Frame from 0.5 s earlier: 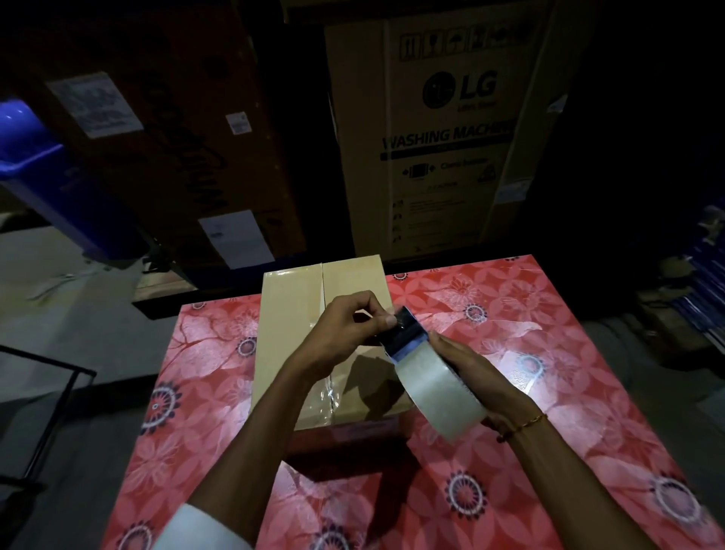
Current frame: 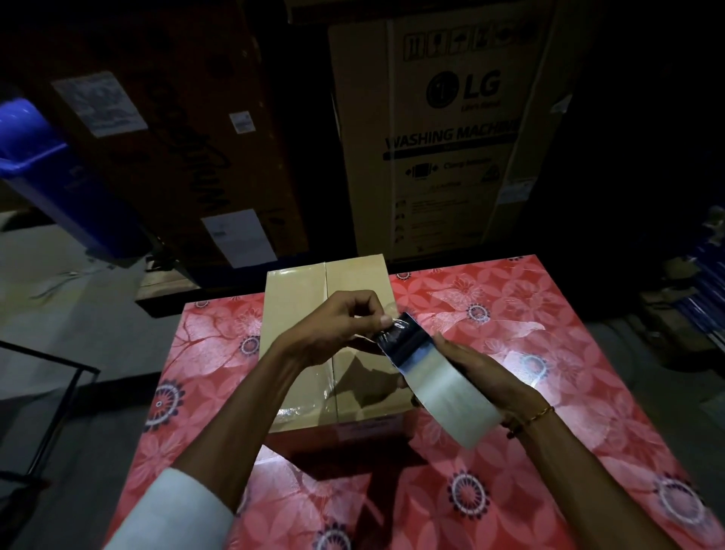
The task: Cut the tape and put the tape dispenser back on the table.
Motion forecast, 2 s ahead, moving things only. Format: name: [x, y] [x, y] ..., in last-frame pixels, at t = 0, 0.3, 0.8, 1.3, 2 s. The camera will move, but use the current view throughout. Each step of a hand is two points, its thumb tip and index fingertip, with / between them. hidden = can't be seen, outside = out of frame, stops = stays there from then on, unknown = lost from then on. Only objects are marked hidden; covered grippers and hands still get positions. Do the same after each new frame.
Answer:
clear tape roll with blue dispenser: [443, 386] [454, 391] [469, 392] [515, 383] [498, 407]
left hand: [389, 323]/[380, 326] [399, 333]/[403, 322] [429, 323]/[423, 312] [504, 346]/[492, 339] [497, 385]/[492, 363]
right hand: [433, 336]/[404, 356] [444, 345]/[422, 358] [473, 347]/[448, 344] [532, 347]/[512, 354] [511, 381]/[510, 395]

